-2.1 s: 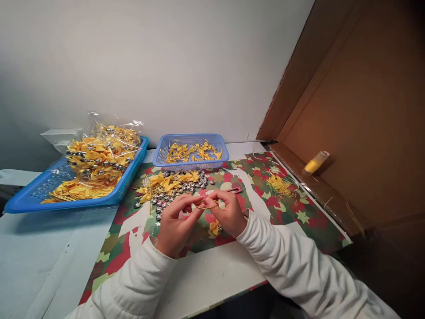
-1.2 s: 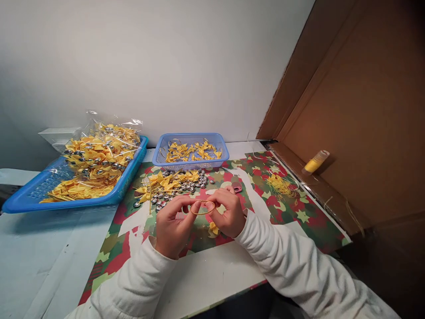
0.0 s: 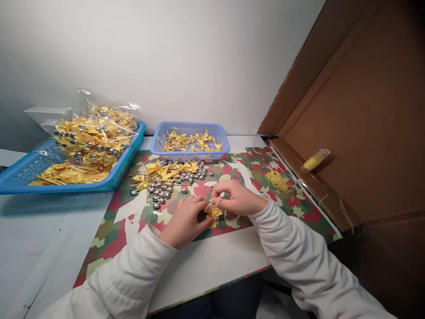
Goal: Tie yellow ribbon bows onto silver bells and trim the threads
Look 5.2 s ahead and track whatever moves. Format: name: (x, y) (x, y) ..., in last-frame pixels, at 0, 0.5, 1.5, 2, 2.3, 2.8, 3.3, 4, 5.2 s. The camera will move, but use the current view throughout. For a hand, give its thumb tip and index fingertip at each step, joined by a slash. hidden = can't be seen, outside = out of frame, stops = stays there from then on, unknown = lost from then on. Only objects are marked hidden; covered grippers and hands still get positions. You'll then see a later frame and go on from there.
yellow ribbon bow with silver bell: (214, 212) (214, 203) stops
thin yellow cord: (212, 206) (218, 213) (218, 208) (218, 208) (217, 210) stops
left hand: (211, 216)/(208, 218) (213, 205)/(213, 208) (210, 204)/(213, 205) (212, 205)/(211, 206) (212, 207)/(210, 210) (212, 205)/(212, 208) stops
right hand: (212, 200)/(218, 207) (219, 202)/(221, 209) (217, 200)/(218, 209) (216, 202)/(216, 210) (216, 204)/(219, 212) (218, 202)/(216, 208) (219, 201)/(215, 206) (219, 200)/(211, 202) (218, 202)/(213, 207)

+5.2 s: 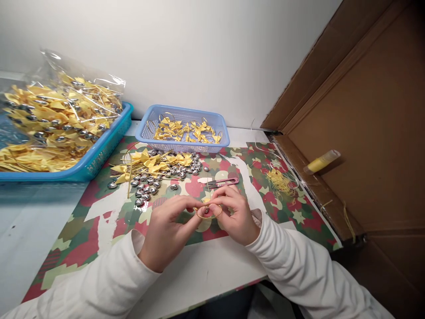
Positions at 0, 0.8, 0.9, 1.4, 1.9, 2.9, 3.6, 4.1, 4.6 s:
left hand: (204, 209)/(204, 211) (204, 209)/(200, 202) (204, 210)/(200, 206) (206, 209)/(203, 204) (206, 208)/(201, 210) (204, 208)/(204, 201) (208, 209)/(207, 211) (209, 210)/(207, 208) (206, 210)/(206, 212)
right hand: (211, 204)/(205, 209) (214, 202)/(214, 208) (212, 204)/(213, 211) (210, 209)/(212, 215) (212, 205)/(213, 212) stops

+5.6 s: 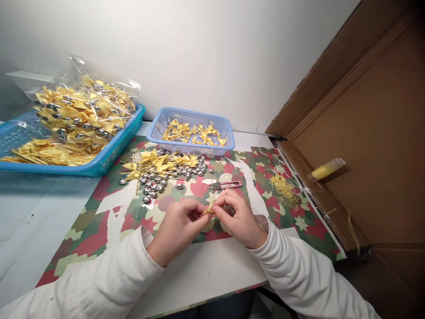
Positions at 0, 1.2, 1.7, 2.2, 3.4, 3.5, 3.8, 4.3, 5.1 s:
yellow ribbon bow with silver bell: (210, 210) (204, 202) (194, 194) (201, 200) (205, 204) (205, 203) (205, 205) (205, 206) (205, 209)
thin yellow cord: (209, 213) (210, 203) (200, 200) (195, 199) (198, 203) (198, 203) (196, 216) (195, 217) (191, 203)
left hand: (212, 214)/(209, 223) (205, 204)/(199, 210) (195, 195)/(192, 198) (200, 200)/(190, 207) (204, 204)/(193, 211) (205, 204)/(195, 211) (201, 205)/(197, 211) (203, 207)/(198, 213) (206, 207)/(202, 213)
right hand: (213, 206)/(212, 213) (228, 194)/(222, 198) (218, 204)/(214, 207) (216, 205)/(213, 210) (217, 210)/(214, 218) stops

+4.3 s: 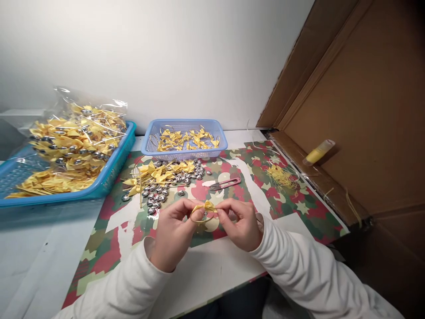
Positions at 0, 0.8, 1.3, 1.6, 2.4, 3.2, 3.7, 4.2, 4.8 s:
thin yellow cord: (199, 219) (194, 206) (192, 208) (193, 210) (196, 224) (193, 211) (191, 213) (192, 209) (194, 208)

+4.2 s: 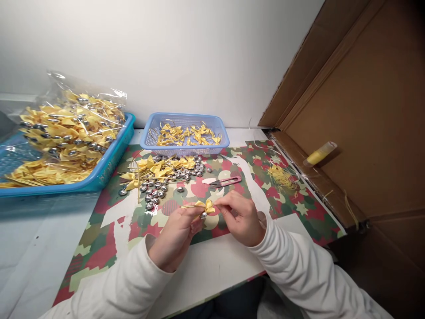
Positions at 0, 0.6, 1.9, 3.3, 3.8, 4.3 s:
thin yellow cord: (192, 206) (194, 205) (216, 202) (202, 200) (196, 198) (203, 205)
left hand: (208, 207)/(199, 218) (208, 203)/(201, 213) (207, 208)/(207, 210) (210, 197)/(204, 204) (213, 205)/(207, 204) (211, 206)/(205, 207)
right hand: (220, 204)/(214, 210) (217, 206)/(212, 210) (216, 206)/(207, 199) (243, 204)/(234, 207) (222, 201)/(217, 205) (222, 205)/(215, 210)

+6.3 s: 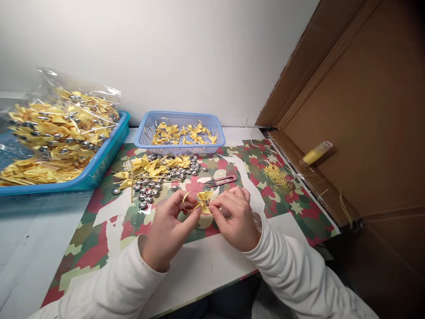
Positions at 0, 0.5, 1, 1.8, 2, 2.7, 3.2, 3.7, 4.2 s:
thin yellow cord: (187, 198) (188, 197) (196, 205) (198, 203) (198, 203) (193, 189) (196, 200) (185, 199) (195, 211)
left hand: (200, 207)/(195, 208) (200, 206)/(196, 212) (197, 200)/(196, 215) (198, 202)/(198, 214) (199, 203)/(199, 213) (198, 202)/(199, 212) (199, 202)/(198, 214) (200, 206)/(201, 213) (201, 206)/(203, 216)

